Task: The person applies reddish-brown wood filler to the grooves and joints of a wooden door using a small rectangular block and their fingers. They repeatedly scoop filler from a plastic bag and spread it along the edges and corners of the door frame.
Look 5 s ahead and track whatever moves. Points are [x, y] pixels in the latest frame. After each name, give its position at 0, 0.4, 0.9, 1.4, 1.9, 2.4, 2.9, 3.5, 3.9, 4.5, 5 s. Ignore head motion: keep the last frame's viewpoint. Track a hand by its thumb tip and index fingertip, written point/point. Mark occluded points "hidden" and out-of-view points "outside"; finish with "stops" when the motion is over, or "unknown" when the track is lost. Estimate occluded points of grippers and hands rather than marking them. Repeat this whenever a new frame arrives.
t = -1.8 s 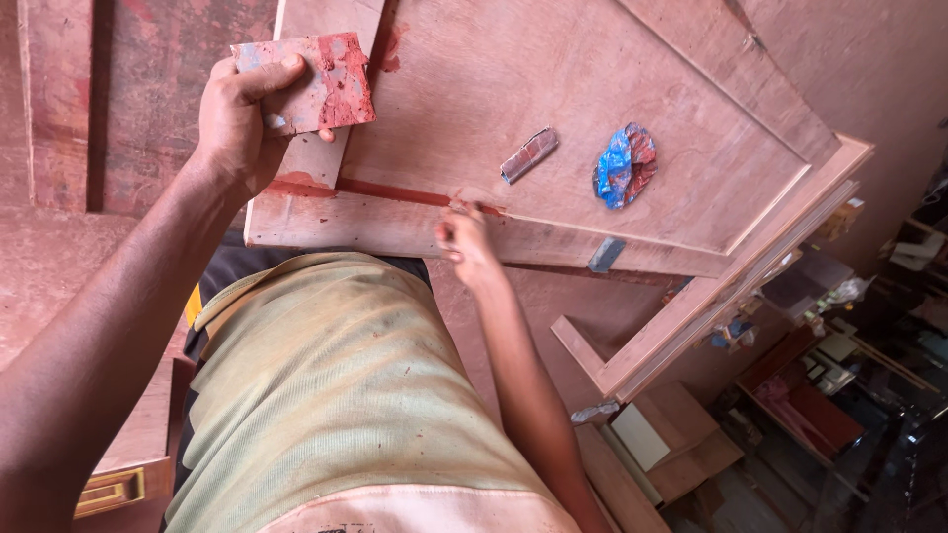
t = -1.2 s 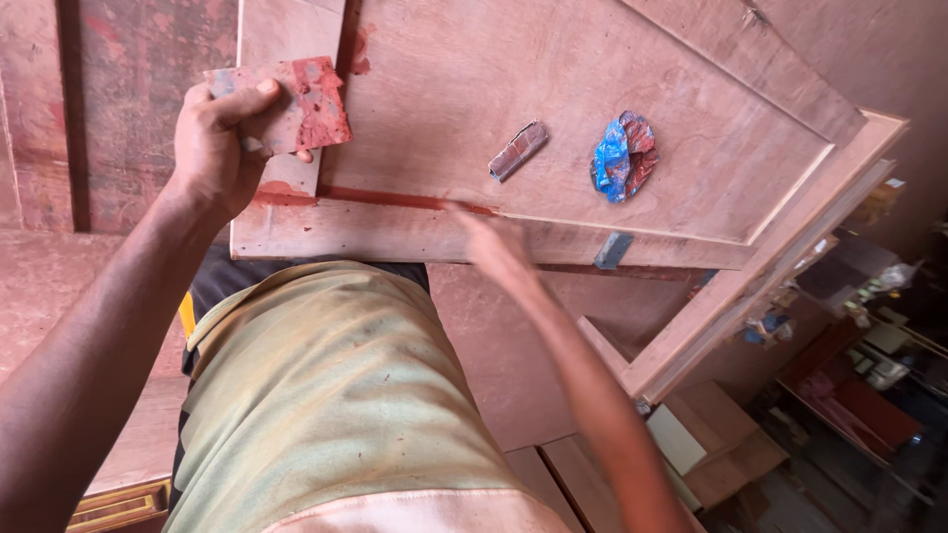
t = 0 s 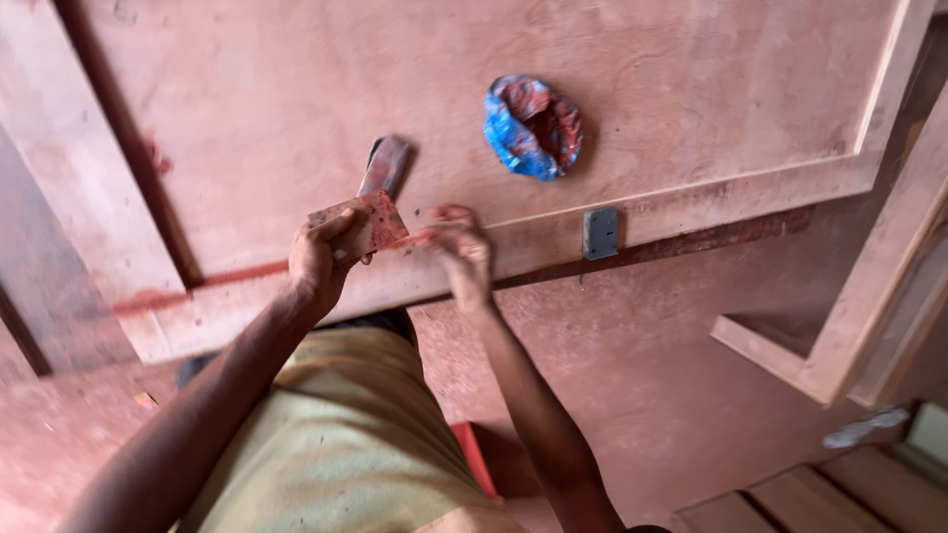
small rectangular scraper plate: [360, 227] [459, 177] [412, 202] [351, 245] [367, 268] [537, 121] [537, 134] [531, 135] [526, 141] [528, 228] [393, 198]
blue plastic bag of filler: [533, 127] [533, 127] [533, 127] [533, 127] [533, 127] [520, 122] [521, 120] [527, 103] [562, 96] stops
left hand: [347, 208]/[364, 209] [454, 161]/[454, 182] [411, 183]/[400, 211] [342, 231]/[359, 239] [360, 252]/[377, 262] [544, 106]/[539, 115] [542, 138]/[535, 147] [543, 126]/[539, 112] [524, 132]/[530, 130] [530, 208]/[541, 209] [386, 184]/[396, 187]
right hand: [425, 238]/[430, 219] [585, 163]/[585, 152] [514, 224]/[518, 214] [526, 240]/[513, 221] [555, 180]/[561, 170] [548, 153]/[544, 156] [538, 186]/[534, 147] [556, 161]/[558, 111] [623, 109]/[621, 74] [572, 225]/[561, 223] [576, 223]/[595, 192]

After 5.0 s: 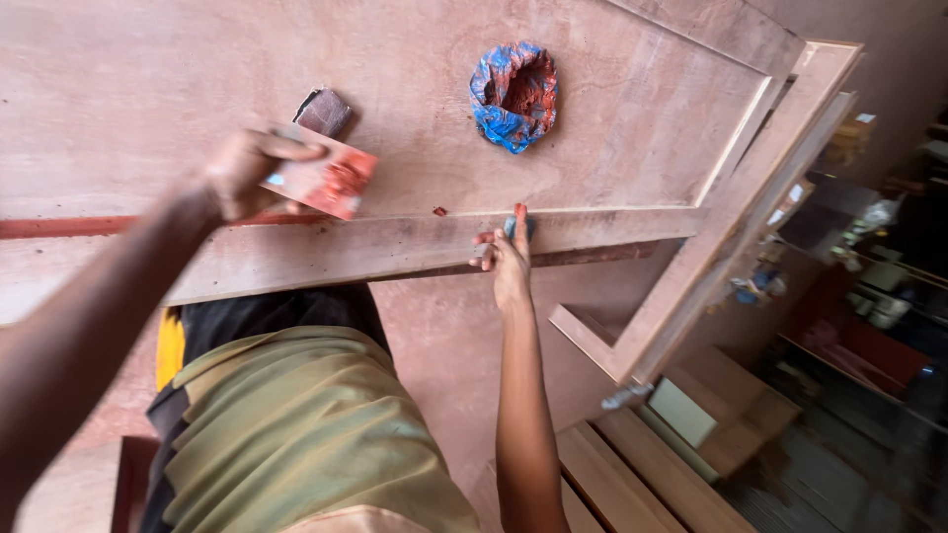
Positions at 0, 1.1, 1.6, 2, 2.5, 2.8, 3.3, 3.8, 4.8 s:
small rectangular scraper plate: [318, 169] [248, 123] [259, 133] [281, 143] [333, 179] [327, 179] [309, 163] [301, 151] [290, 133]
left hand: [313, 151]/[324, 156] [237, 99]/[256, 110] [255, 110]/[273, 119] [275, 123]/[291, 129] [330, 162]/[346, 168] [322, 155]/[340, 166] [300, 139]/[319, 147] [287, 125]/[307, 134] [275, 103]/[295, 115]
right hand: [499, 230]/[519, 203] [489, 228]/[501, 209] [502, 219]/[506, 203] [410, 244]/[437, 213] [387, 211]/[368, 179] [422, 241]/[397, 209] [439, 236]/[448, 198] [425, 233]/[449, 212] [299, 253]/[343, 216]

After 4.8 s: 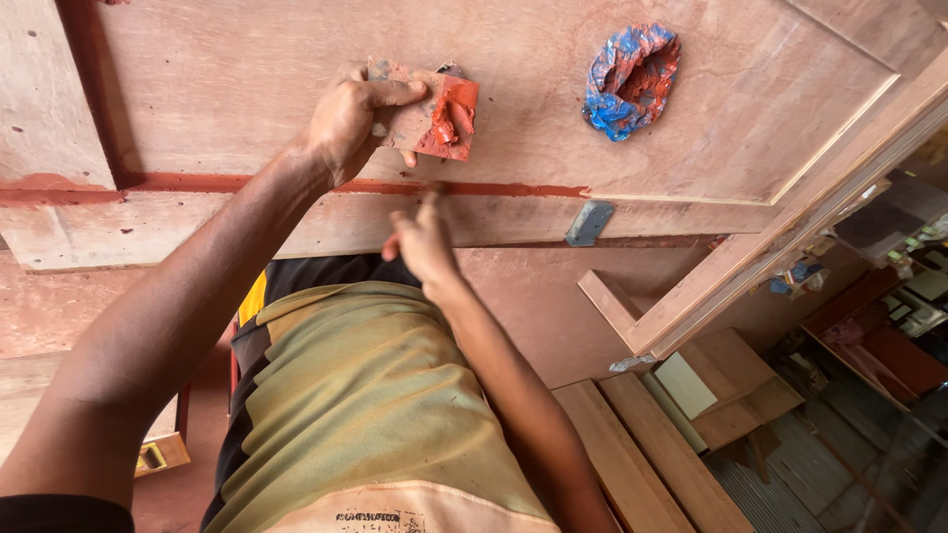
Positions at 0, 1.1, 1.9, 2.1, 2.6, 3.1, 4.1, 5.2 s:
small rectangular scraper plate: [422, 113] [396, 144] [623, 228] [623, 222] [564, 175] [550, 163] [544, 143] [542, 140]
left hand: [414, 82]/[429, 94] [387, 120]/[401, 125] [625, 213]/[626, 218] [624, 207]/[625, 213] [565, 159]/[567, 162] [551, 144]/[550, 143] [539, 124]/[543, 126] [538, 120]/[545, 125]
right hand: [395, 219]/[435, 184] [590, 223]/[558, 188] [638, 274]/[653, 248] [644, 255]/[655, 242] [644, 229]/[655, 201] [663, 219]/[661, 191] [632, 206]/[632, 188] [605, 212]/[605, 189]

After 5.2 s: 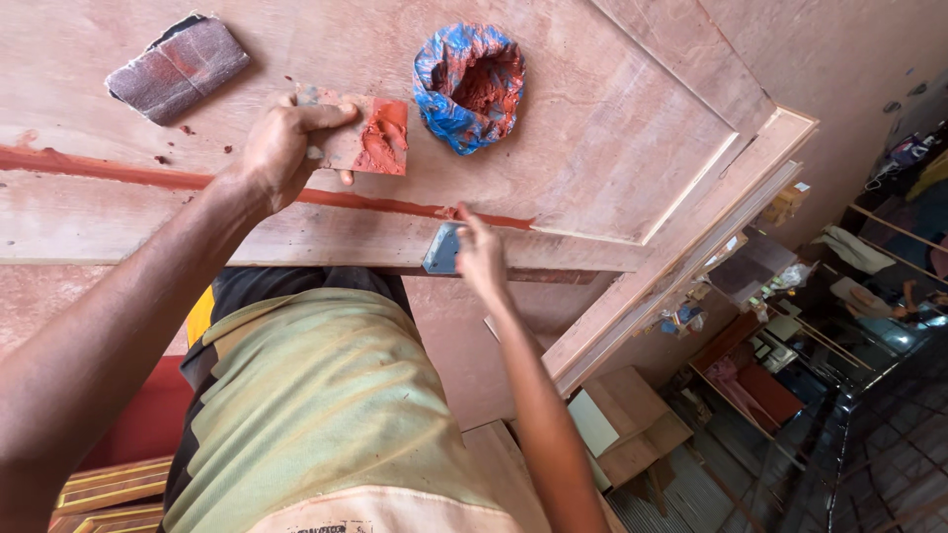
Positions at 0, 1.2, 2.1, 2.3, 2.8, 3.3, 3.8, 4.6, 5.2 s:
small rectangular scraper plate: [351, 132] [344, 150] [533, 273] [560, 283] [537, 253] [530, 234] [533, 238] [533, 233] [527, 226]
left hand: [345, 107]/[355, 115] [335, 127]/[343, 129] [532, 264]/[528, 264] [564, 274]/[560, 277] [538, 243]/[541, 245] [534, 221]/[534, 226] [535, 227]/[534, 233] [536, 221]/[534, 228] [531, 212]/[529, 217]
right hand: [462, 235]/[464, 211] [487, 237]/[443, 208] [593, 292]/[597, 272] [570, 319]/[589, 294] [572, 279]/[578, 270] [629, 258]/[645, 240] [650, 271]/[647, 250] [616, 259]/[631, 238] [647, 264]/[646, 247]

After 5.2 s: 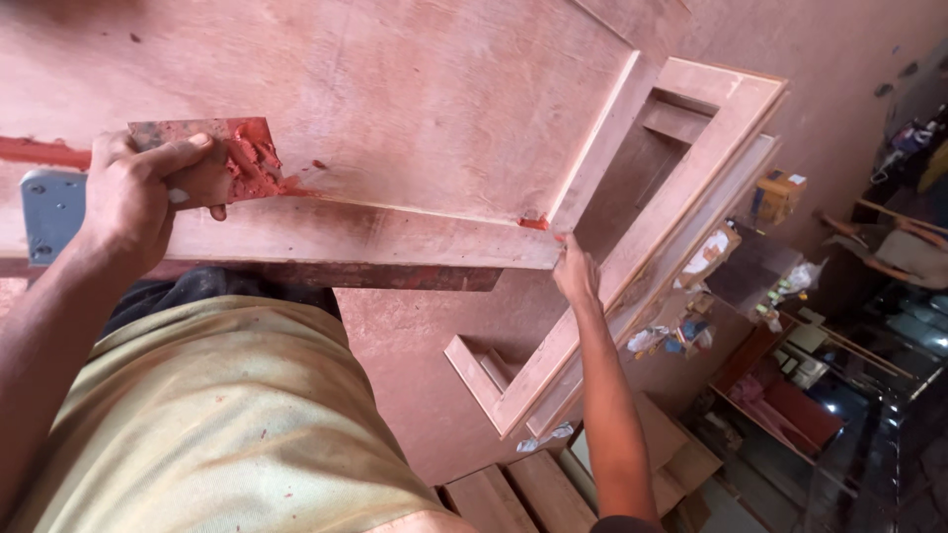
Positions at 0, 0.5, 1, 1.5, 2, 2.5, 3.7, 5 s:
small rectangular scraper plate: [206, 161] [235, 170] [200, 150] [259, 164] [293, 212] [271, 181] [232, 162] [215, 145]
left hand: [202, 134]/[212, 148] [233, 141]/[242, 159] [191, 122]/[195, 128] [255, 141]/[270, 158] [287, 184]/[298, 194] [259, 154]/[270, 166] [221, 134]/[234, 144] [203, 114]/[221, 128]
right hand: [558, 253]/[555, 230] [510, 234]/[521, 219] [527, 236]/[533, 222] [419, 211]/[418, 183] [328, 254]/[321, 213] [495, 219]/[516, 214] [506, 261]/[490, 231] [425, 267]/[426, 222]

